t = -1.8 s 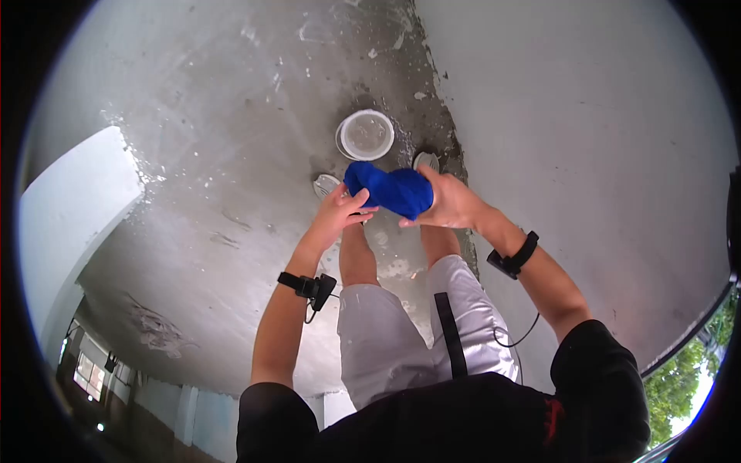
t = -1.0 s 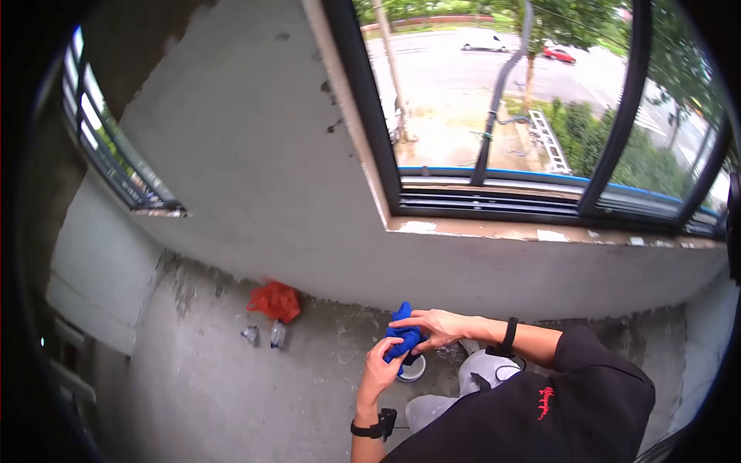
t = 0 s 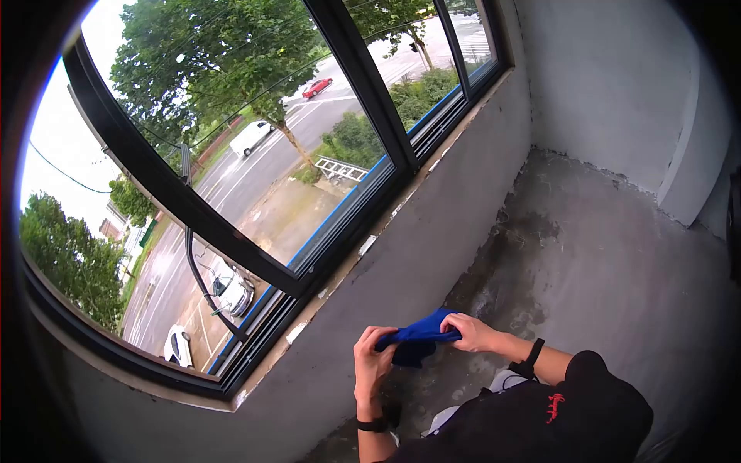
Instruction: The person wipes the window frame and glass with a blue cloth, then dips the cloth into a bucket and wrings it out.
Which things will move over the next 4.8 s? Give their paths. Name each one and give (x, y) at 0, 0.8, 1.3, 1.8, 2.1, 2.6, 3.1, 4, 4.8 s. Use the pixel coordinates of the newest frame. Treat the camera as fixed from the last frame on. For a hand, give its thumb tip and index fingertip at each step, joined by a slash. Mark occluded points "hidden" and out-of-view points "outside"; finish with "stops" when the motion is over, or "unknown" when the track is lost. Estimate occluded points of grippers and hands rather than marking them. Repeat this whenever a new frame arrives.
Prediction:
blue cloth: (417, 336) (444, 227) (468, 193) (540, 149) (543, 138) (512, 82) (479, 38) (468, 26) (465, 49)
left hand: (397, 340)/(394, 330) (417, 227)/(413, 222) (452, 187)/(444, 183) (522, 140)/(516, 142) (520, 132)/(517, 131) (494, 83)/(493, 82) (475, 38)/(466, 38) (465, 29)/(463, 26) (469, 49)/(462, 45)
right hand: (448, 341)/(446, 330) (462, 229)/(467, 222) (496, 189)/(497, 180) (561, 150)/(563, 147) (561, 144)/(563, 141) (536, 85)/(531, 78) (489, 37)/(489, 30) (473, 28)/(478, 28) (472, 50)/(468, 47)

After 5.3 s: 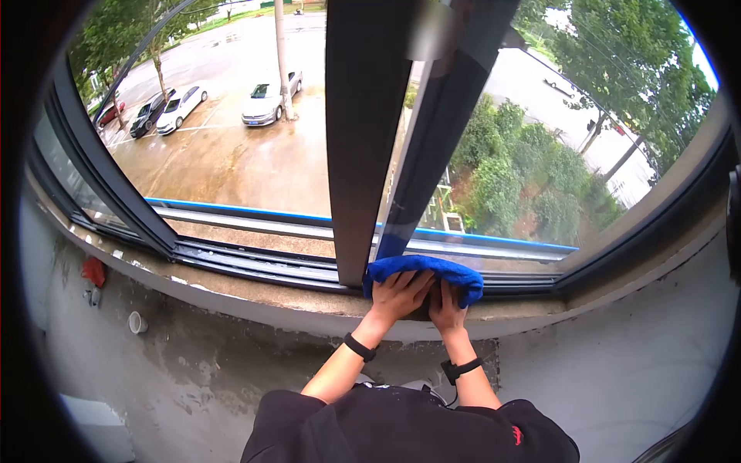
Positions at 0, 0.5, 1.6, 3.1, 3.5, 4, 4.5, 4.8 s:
blue cloth: (424, 278) (525, 174) (446, 240) (559, 153) (478, 204) (425, 271) (557, 218) (541, 225)
left hand: (428, 282)/(427, 274) (528, 170)/(530, 120) (446, 245)/(445, 220) (579, 94)/(605, 42) (479, 200)/(483, 162) (415, 270)/(402, 252) (590, 132)/(616, 92) (552, 212)/(563, 179)
right hand: (436, 286)/(444, 274) (541, 193)/(569, 165) (456, 252)/(472, 231) (584, 118)/(628, 90) (482, 213)/(506, 186) (438, 280)/(443, 267) (610, 167)/(643, 127) (541, 217)/(570, 194)

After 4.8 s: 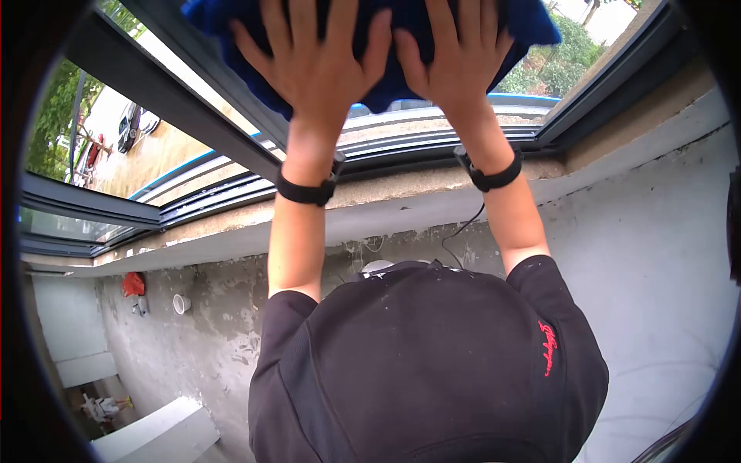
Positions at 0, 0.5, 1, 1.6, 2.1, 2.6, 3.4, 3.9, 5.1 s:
blue cloth: (382, 41) (408, 124) outside (461, 40) (486, 115) outside (501, 134) (449, 48) (189, 153)
black-framed sliding window pane with metal latch: (382, 104) (382, 104) (382, 104) (382, 104) (382, 104) (382, 104) (382, 104) (382, 104) (226, 30)
left hand: (385, 17)/outside (406, 126)/(391, 105) unknown
right hand: (398, 33)/outside (414, 135)/(428, 112) unknown

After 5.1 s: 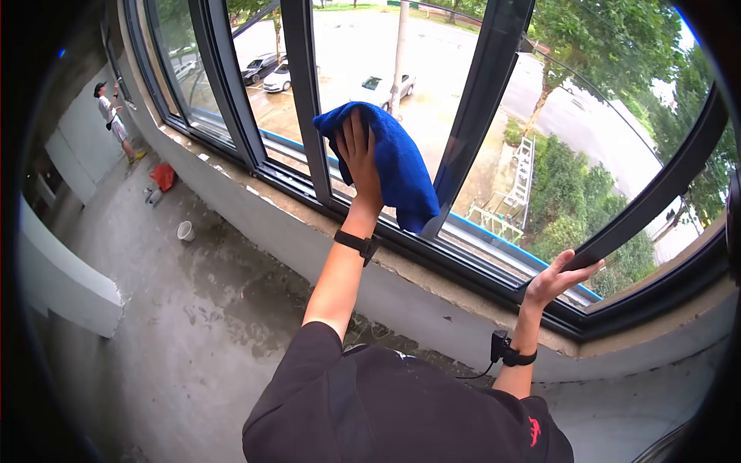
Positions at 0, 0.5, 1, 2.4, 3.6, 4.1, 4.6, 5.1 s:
blue cloth: (384, 162) (433, 177) (409, 165) (563, 207) (573, 226) (573, 214) (535, 251) (521, 255)
black-framed sliding window pane with metal latch: (498, 133) (422, 69) (374, 45) (423, 19) stops
black-framed sliding window pane: (370, 87) (370, 87) (370, 87) (570, 139) (540, 153) stops
left hand: (381, 141)/(374, 119) (439, 162)/(439, 136) (420, 154)/(399, 132) (574, 197)/(573, 140) (575, 235)/(582, 212) (570, 226)/(564, 196) (533, 258)/(535, 239) (512, 259)/(514, 245)
right hand: (573, 253)/(602, 260) (484, 225)/(541, 220) (439, 227)/(505, 191) (618, 292)/(636, 297) (569, 243)/(601, 243) (567, 229)/(605, 221) (528, 261)/(552, 251) (516, 271)/(542, 258)

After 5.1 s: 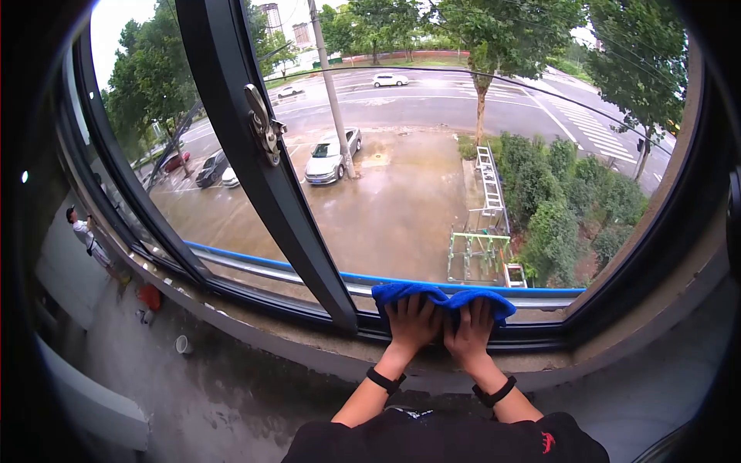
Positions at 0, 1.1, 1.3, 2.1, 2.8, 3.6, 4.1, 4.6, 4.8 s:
blue cloth: (443, 302) (429, 273) (417, 301) (470, 241) (521, 303) (521, 270) (540, 277) (508, 260) (468, 257)
left hand: (438, 309)/(431, 296) (418, 276)/(395, 254) (409, 303)/(399, 289) (445, 239)/(427, 201) (525, 312)/(526, 291) (500, 264)/(489, 259) (543, 283)/(545, 274) (487, 204)/(478, 183) (463, 262)/(445, 239)
right hand: (446, 320)/(464, 299) (426, 277)/(440, 251) (423, 314)/(428, 295) (451, 254)/(475, 215) (524, 314)/(541, 297) (504, 274)/(530, 247) (537, 277)/(571, 260) (519, 206)/(554, 173) (470, 256)/(499, 224)

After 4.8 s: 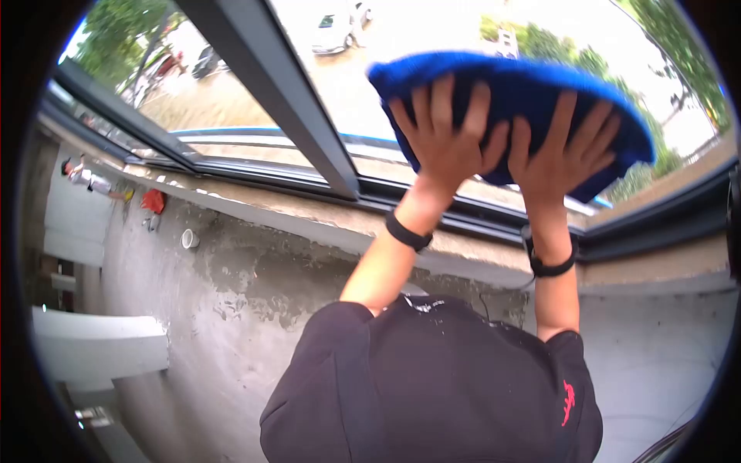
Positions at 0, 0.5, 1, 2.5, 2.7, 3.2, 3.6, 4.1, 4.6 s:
blue cloth: (512, 118) (462, 149) (438, 41) (486, 181) (501, 171) hidden (471, 44) (450, 175) (486, 16)
left hand: (502, 123)/(483, 87) (453, 156)/(432, 128) (426, 42)/(392, 1) (471, 185)/(462, 162) (489, 173)/(479, 148) unknown
right hand: (513, 118)/(559, 86) (463, 154)/(491, 128) (453, 52)/(496, 0) (485, 202)/(493, 180) (495, 192)/(504, 163) unknown

